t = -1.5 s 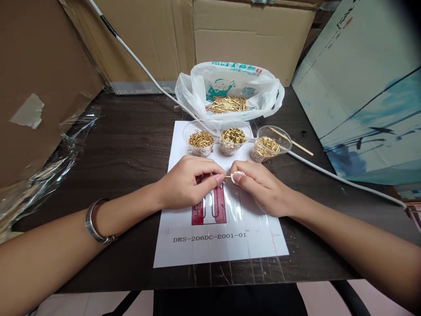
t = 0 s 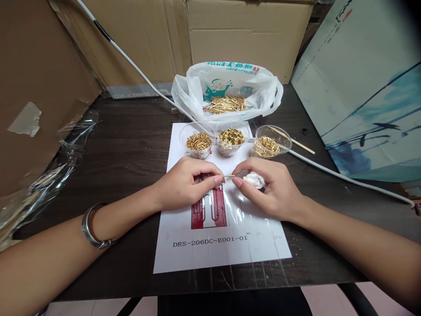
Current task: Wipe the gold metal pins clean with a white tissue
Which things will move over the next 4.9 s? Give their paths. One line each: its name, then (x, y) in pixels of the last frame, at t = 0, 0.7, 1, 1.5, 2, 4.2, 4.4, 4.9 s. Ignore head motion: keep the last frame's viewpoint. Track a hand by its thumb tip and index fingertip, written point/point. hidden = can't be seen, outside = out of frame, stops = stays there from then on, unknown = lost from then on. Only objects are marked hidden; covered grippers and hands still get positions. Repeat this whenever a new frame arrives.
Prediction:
crumpled white tissue: (254, 180) (249, 87) (245, 90) (201, 131) (203, 119) hidden hidden (238, 125)
long gold metal pin: (228, 176) (232, 97) hidden hidden hidden hidden hidden hidden
right hand: (236, 181)/(236, 180) (236, 97)/(238, 100) (232, 102)/(233, 100) (201, 142)/(201, 140) (195, 132)/(194, 134) unknown

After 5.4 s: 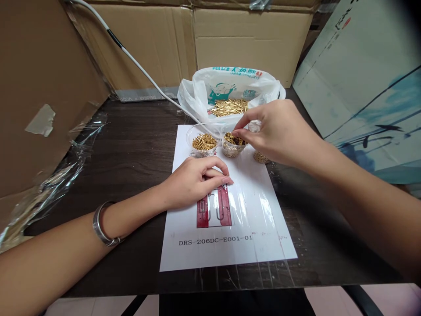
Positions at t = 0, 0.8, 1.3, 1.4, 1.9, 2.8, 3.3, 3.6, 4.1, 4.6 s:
crumpled white tissue: (254, 126) (261, 179) (257, 180) (256, 181) (256, 180) (251, 185) (241, 183) (235, 186) stops
small gold metal pin: (232, 134) (230, 183) stops
left hand: (231, 180)/(227, 181) (229, 185)/(231, 188) stops
right hand: (236, 133)/(238, 134) (237, 180)/(236, 183) (233, 182)/(232, 186) (233, 183)/(232, 186) (233, 183)/(231, 185) (232, 191)/(232, 182) (238, 188)/(240, 191) (233, 191)/(242, 192) (232, 187)/(243, 192) (233, 189)/(239, 193)

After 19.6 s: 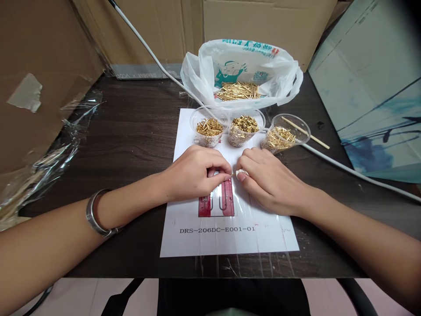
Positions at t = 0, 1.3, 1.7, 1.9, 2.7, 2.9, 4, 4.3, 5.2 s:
crumpled white tissue: (241, 173) (321, 118) (300, 120) (312, 121) (271, 172) (269, 174) (254, 187) (249, 192) (274, 173)
thin gold metal pin: hidden hidden hidden (276, 130) (239, 169) (238, 170) hidden hidden (241, 170)
left hand: (227, 175)/(230, 178) (233, 175)/(235, 176) (233, 174)/(233, 177) (232, 176)/(232, 177) (233, 174)/(233, 175) (233, 174)/(233, 174) (227, 190)/(225, 180) (226, 185)/(222, 181) (232, 172)/(235, 175)
right hand: (239, 174)/(244, 180) (290, 127)/(288, 124) (278, 133)/(275, 130) (283, 128)/(282, 127) (246, 171)/(243, 173) (243, 173)/(240, 174) (213, 194)/(212, 192) (228, 189)/(225, 184) (248, 174)/(249, 174)

